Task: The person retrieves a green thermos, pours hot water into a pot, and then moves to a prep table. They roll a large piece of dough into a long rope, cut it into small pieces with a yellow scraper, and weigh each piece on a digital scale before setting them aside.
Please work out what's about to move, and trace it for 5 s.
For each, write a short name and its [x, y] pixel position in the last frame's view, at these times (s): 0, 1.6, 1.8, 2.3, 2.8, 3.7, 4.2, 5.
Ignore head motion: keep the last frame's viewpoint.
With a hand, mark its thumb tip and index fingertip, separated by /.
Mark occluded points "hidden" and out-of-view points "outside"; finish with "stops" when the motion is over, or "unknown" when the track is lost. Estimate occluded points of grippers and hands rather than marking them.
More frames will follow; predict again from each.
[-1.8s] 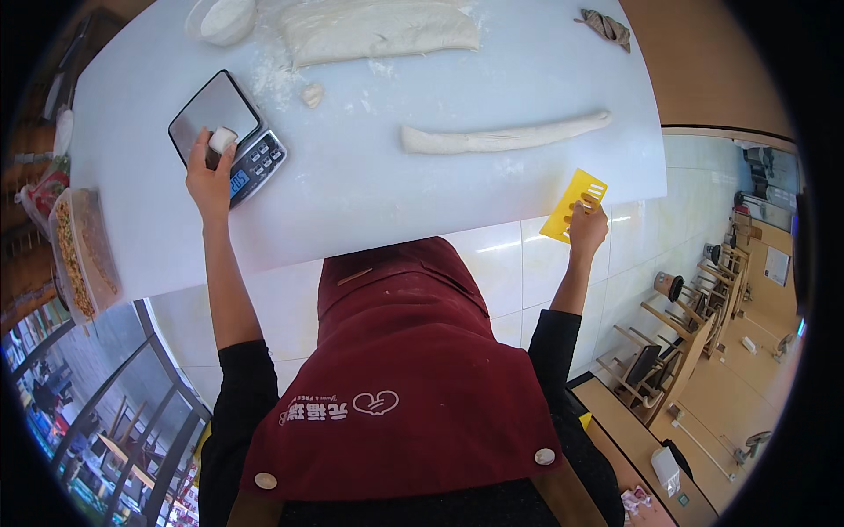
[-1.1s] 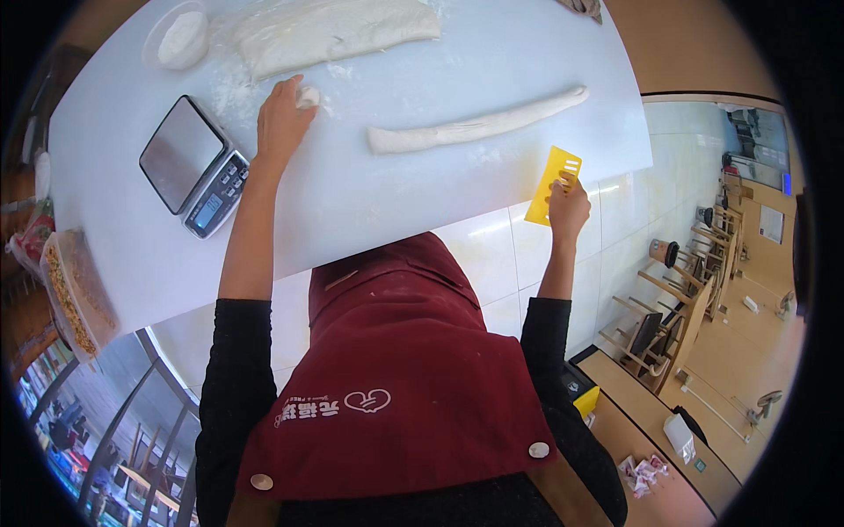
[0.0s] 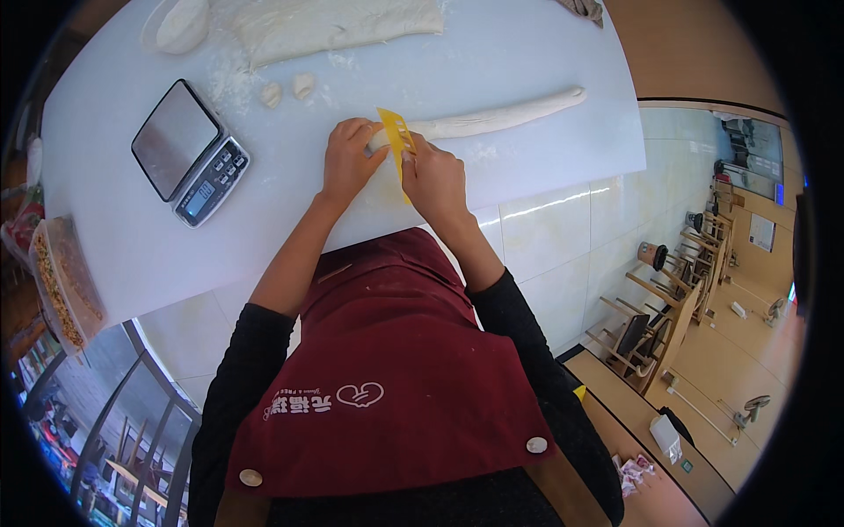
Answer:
yellow dough scraper: [397, 150] [543, 191] [541, 188] [536, 184] [535, 177] [540, 173] [536, 174] [422, 142]
small dough piece: [303, 86] [303, 86] [303, 86] [303, 86] [173, 140] [175, 145] [303, 85] [324, 82]
small dough piece: hidden [175, 157] [191, 124] [241, 104] [295, 88] stops
left hand: [383, 148]/[381, 126] [184, 162]/[160, 155] [193, 128]/[177, 125] [328, 90]/[334, 70] [179, 138]/[165, 132] [172, 152]/[152, 147] [307, 92]/[304, 76] [400, 145]/[401, 118]
right hand: [406, 154]/[408, 137] [549, 187]/[548, 182] [546, 185]/[545, 181] [541, 181]/[542, 178] [538, 173]/[539, 171] [542, 170]/[544, 166] [540, 168]/[540, 164] [427, 150]/[431, 142]

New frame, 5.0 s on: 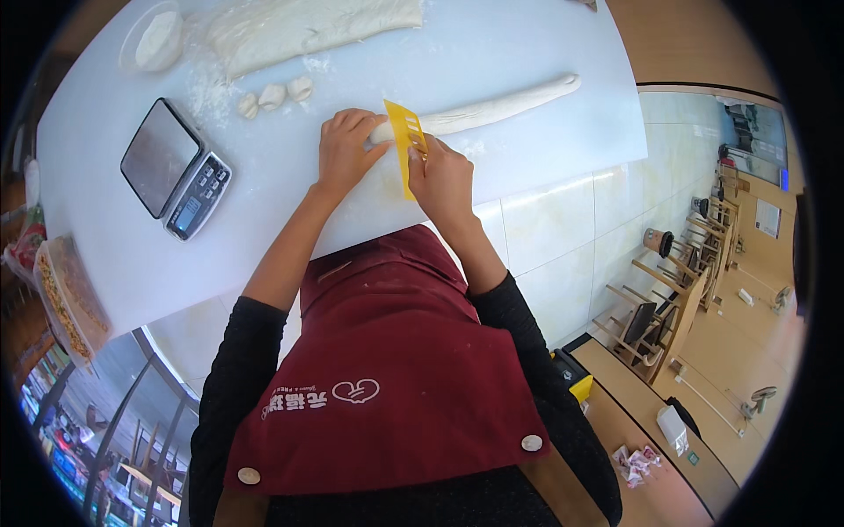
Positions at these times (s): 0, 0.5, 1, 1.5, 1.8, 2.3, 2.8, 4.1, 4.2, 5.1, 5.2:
yellow dough scraper: [405, 142] [397, 136] [477, 156] [525, 194] [536, 173] [550, 141] [483, 145] [530, 160] [547, 172] [546, 180] [547, 181]
small dough piece: hidden [384, 132] [173, 168] [176, 166] [171, 169] [266, 133] [324, 78] stops
small dough piece: hidden hidden hidden hidden hidden hidden hidden [168, 167] [168, 168] [172, 157] [195, 128]
left hand: [385, 145]/[384, 117] [386, 144]/[386, 127] [175, 169]/[158, 164] [146, 187]/[141, 180] [168, 177]/[152, 170] [272, 141]/[259, 120] [338, 112]/[337, 70] [159, 176]/[141, 172] [143, 189]/[128, 186] [178, 158]/[158, 149] [203, 131]/[188, 122]
right hand: [411, 150]/[415, 141] [405, 140]/[410, 137] [487, 152]/[482, 146] [536, 192]/[533, 184] [547, 171]/[542, 164] [560, 139]/[553, 133] [485, 149]/[482, 141] [539, 154]/[534, 150] [554, 166]/[551, 161] [553, 175]/[552, 170] [552, 175]/[551, 170]

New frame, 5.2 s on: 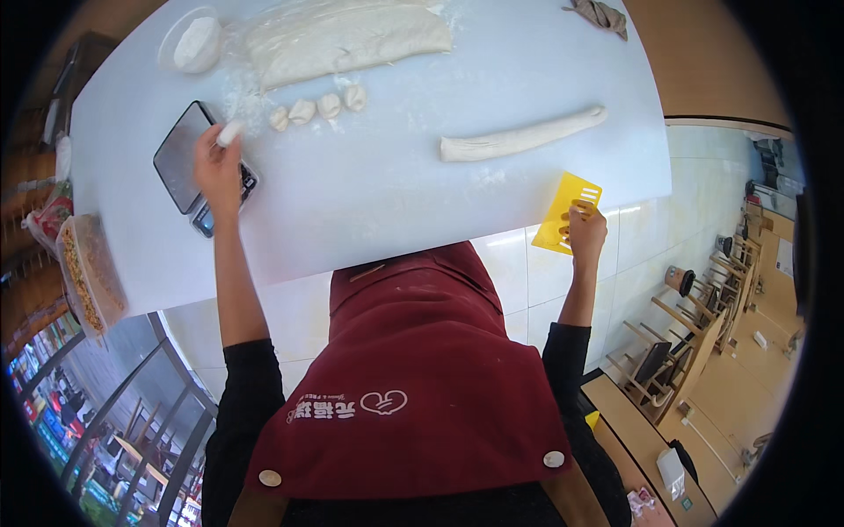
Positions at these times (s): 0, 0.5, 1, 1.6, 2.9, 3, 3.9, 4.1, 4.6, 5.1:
yellow dough scraper: [567, 213] [564, 209] [471, 174] [518, 153] [571, 213] [571, 213] [488, 173] [485, 174] [462, 122] [517, 163]
small dough piece: [228, 133] [299, 107] [383, 88] stops
small dough piece: hidden hidden hidden [266, 129] [207, 147] [248, 115] [421, 81] stops
small dough piece: hidden hidden hidden hidden hidden hidden hidden hidden [449, 142] [204, 139]
left hand: [236, 137]/[222, 127] [392, 112]/[404, 82] [452, 166]/[454, 145] [276, 127]/[254, 116] [212, 151]/[195, 140] [251, 118]/[236, 104] [467, 162]/[467, 135] [463, 160]/[464, 136] [446, 147]/[448, 131] [222, 133]/[197, 131]
right hand: [573, 208]/[573, 203] [568, 206]/[570, 198] [476, 180]/[481, 169] [525, 151]/[521, 142] [577, 207]/[580, 201] [576, 208]/[579, 204] [493, 180]/[496, 166] [489, 179]/[494, 165] [459, 155]/[465, 150] [526, 169]/[528, 157]

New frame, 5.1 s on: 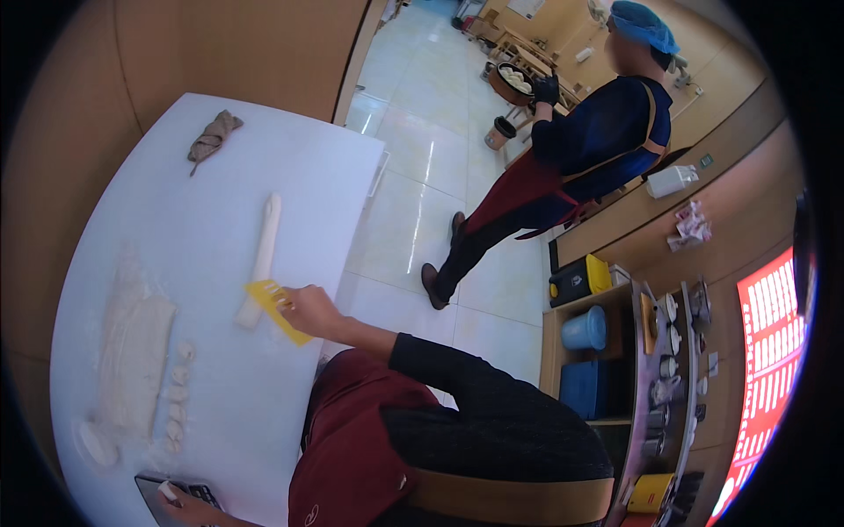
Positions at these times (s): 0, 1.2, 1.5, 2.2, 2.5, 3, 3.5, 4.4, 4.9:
yellow dough scraper: [277, 311] [340, 256] [341, 259] [309, 286] [273, 311] [261, 312] [300, 227] [276, 196] [337, 231]
long dough rope: [264, 257] [264, 257] [264, 257] [264, 257] [264, 257] [264, 257] [264, 257] [264, 261] [253, 354]
small dough piece: [169, 491] [186, 500] [182, 480] [205, 354] stops
small dough piece: hidden hidden hidden hidden hidden [259, 319] [185, 516] stops
left hand: [171, 479]/[161, 491] [194, 509]/[180, 516] [188, 476]/[174, 478] [248, 339]/[229, 316] [272, 318]/[251, 306] [269, 325]/[253, 313] [182, 506]/[171, 518] [268, 293]/[257, 281] [197, 501]/[184, 517]
right hand: [283, 308]/[278, 298] [336, 249]/[335, 243] [336, 252]/[334, 245] [309, 284]/[304, 271] [277, 311]/[267, 296] [257, 305]/[249, 297] [296, 221]/[290, 211] [286, 193]/[277, 191] [341, 229]/[340, 221]

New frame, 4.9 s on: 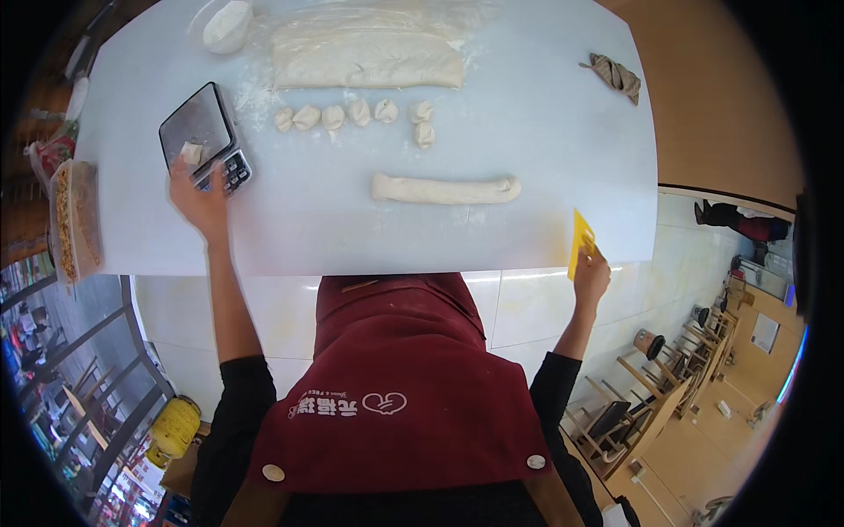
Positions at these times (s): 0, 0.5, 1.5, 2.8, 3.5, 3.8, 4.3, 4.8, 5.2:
yellow dough scraper: [580, 242] [573, 238] [571, 239] [569, 233] stops
small dough piece: [359, 112] [359, 112] [359, 112] [359, 112] [360, 111] [361, 110] [211, 116] [194, 139] [192, 137]
small dough piece: [385, 111] [385, 111] [366, 103] [195, 141] [377, 103] [393, 107] stops
small dough piece: [193, 153] [281, 128] [399, 140] stops
left hand: [220, 161]/[188, 150] [284, 134]/[286, 116] [362, 109]/[362, 90] [201, 139]/[185, 124] [374, 111]/[372, 83] [363, 121]/[361, 84] [224, 114]/[196, 97] [184, 140]/[166, 127] [193, 136]/[181, 125]
right hand: [585, 248]/[588, 242] [574, 255]/[574, 241] [570, 257]/[572, 239] stops

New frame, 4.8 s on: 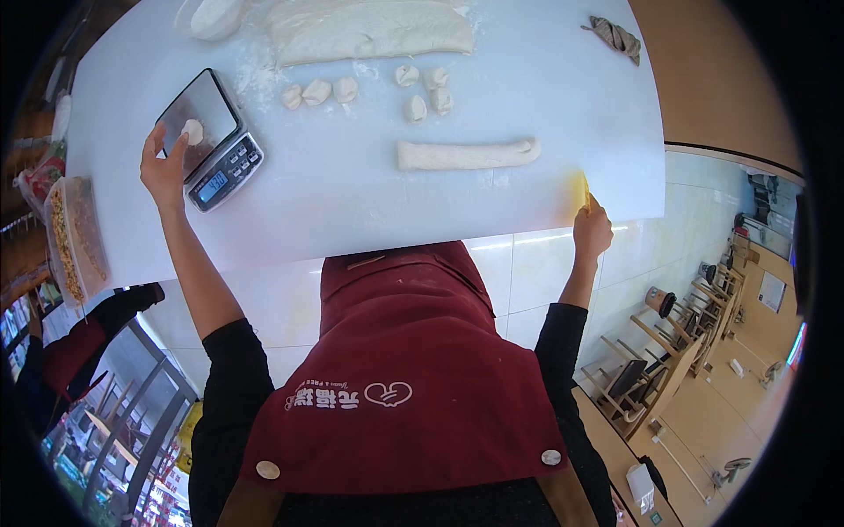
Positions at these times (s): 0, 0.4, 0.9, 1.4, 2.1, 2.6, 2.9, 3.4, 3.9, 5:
yellow dough scraper: [584, 192] [582, 191] [583, 192] [442, 194] [411, 178] [462, 177] [461, 187] [445, 191] [434, 193] [487, 185]
small dough piece: [193, 132] [190, 130] [380, 77] stops
left hand: [182, 134]/[161, 124] [192, 129]/[176, 120] [386, 82]/[380, 60] [396, 182]/[386, 167] [395, 178]/[394, 172] [374, 80]/[373, 81] [368, 86]/[364, 81] [391, 170]/[390, 155] [393, 180]/[400, 160] [378, 91]/[374, 87]
right hand: [587, 210]/[587, 192] [586, 211]/[586, 193] [586, 211]/[586, 193] [454, 209]/[453, 193] [436, 193]/[428, 184] [469, 178]/[468, 166] [467, 187]/[467, 173] [452, 199]/[458, 181] [441, 198]/[446, 176] [493, 180]/[491, 173]

